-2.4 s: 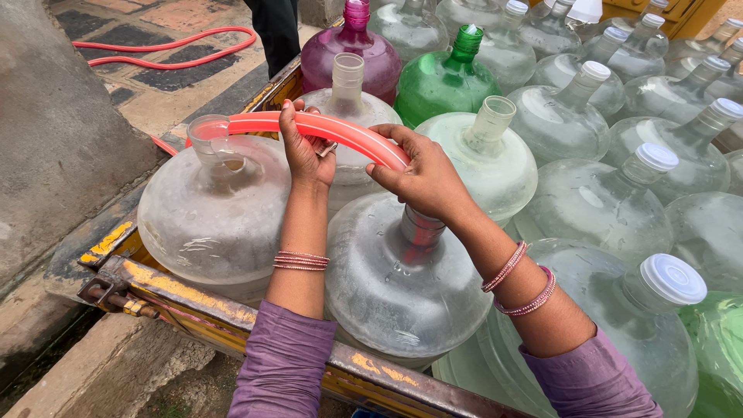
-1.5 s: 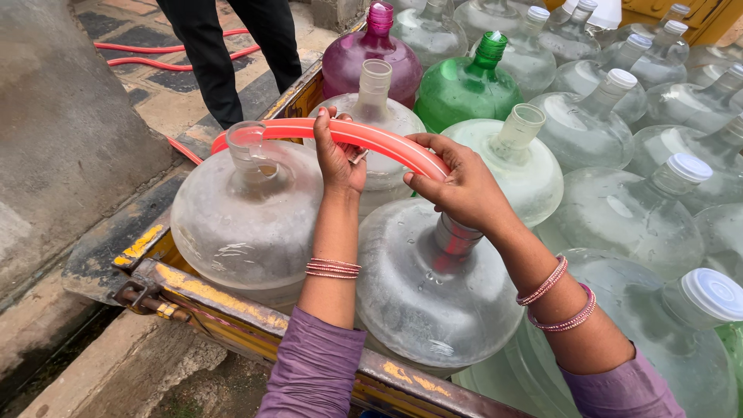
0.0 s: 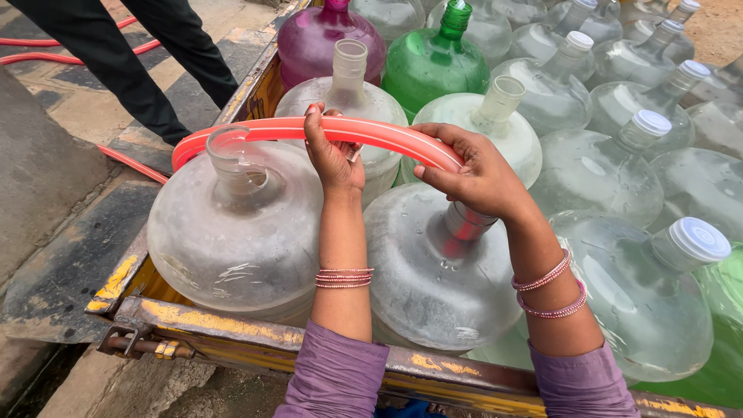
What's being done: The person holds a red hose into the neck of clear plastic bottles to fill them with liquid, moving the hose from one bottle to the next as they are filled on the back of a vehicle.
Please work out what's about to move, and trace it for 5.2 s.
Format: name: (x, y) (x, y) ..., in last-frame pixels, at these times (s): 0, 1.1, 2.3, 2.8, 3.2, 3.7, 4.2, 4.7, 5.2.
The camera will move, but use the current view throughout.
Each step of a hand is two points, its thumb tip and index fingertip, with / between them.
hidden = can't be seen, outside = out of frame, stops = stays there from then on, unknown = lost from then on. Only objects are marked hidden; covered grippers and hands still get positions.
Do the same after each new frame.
red hose: (342, 129) (347, 133) (350, 133) (349, 131) (346, 132) (346, 132) (345, 135) (372, 135) (368, 137)
small metal keys: (354, 152) (353, 159) (355, 158) (357, 156) (356, 157) (356, 159) (353, 173) (325, 91) (340, 104)
left hand: (309, 108)/(322, 105) (312, 113)/(317, 116) (314, 113)/(320, 112) (314, 110)/(322, 109) (313, 111)/(324, 110) (313, 112)/(326, 111) (301, 119)/(323, 135) (345, 61)/(329, 66) (374, 96)/(344, 113)

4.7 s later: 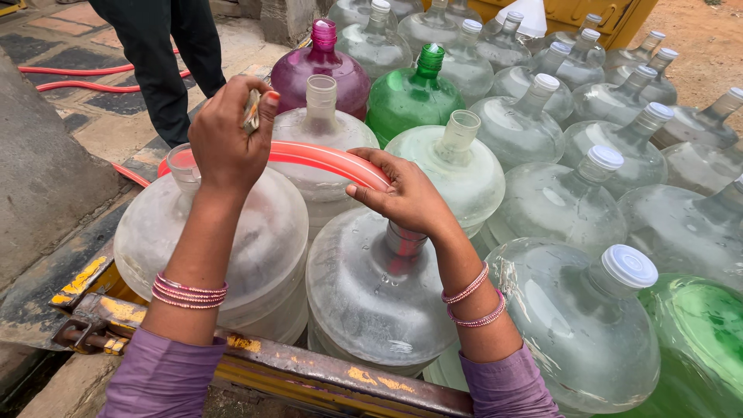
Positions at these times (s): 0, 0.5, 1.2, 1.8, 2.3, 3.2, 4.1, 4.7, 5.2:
red hose: (296, 153) (302, 156) (300, 164) (293, 161) (297, 163) (292, 157) (301, 157) (306, 163) (310, 165)
small metal keys: (252, 114) (284, 127) (287, 136) (289, 143) (293, 144) (284, 131) (293, 140) (298, 145) (301, 148)
left hand: (267, 89)/(257, 93) (312, 120)/(291, 135) (305, 137)/(289, 163) (307, 134)/(297, 156) (304, 139)/(295, 157) (306, 121)/(295, 139) (303, 133)/(302, 147) (309, 137)/(304, 157) (311, 138)/(310, 155)
right hand: (347, 192)/(347, 159) (343, 193)/(344, 160) (338, 197)/(340, 164) (338, 195)/(342, 164) (341, 196)/(343, 165) (337, 193)/(340, 160) (341, 192)/(345, 160) (350, 198)/(351, 165) (360, 198)/(360, 166)

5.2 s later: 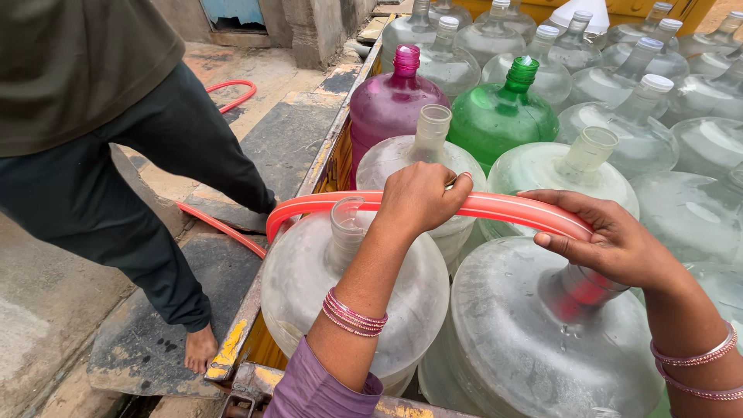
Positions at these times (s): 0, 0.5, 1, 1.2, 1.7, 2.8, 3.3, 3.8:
red hose: (464, 204) (466, 204) (467, 203) (466, 203) (467, 203) (455, 188) stops
small metal keys: (449, 186) (449, 183) (451, 182) (450, 183) (450, 183) (427, 165) stops
left hand: (467, 176)/(454, 192) (466, 175)/(452, 192) (466, 175)/(453, 191) (465, 175)/(454, 191) (466, 175)/(453, 192) (440, 151)/(430, 176) (437, 146)/(426, 169) (437, 146)/(427, 167)
right hand: (542, 239)/(525, 201) (542, 241)/(523, 201) (541, 241)/(525, 201) (541, 241)/(523, 202) (542, 242)/(523, 200) (549, 224)/(551, 177) (543, 218)/(556, 193) (547, 217)/(560, 198)

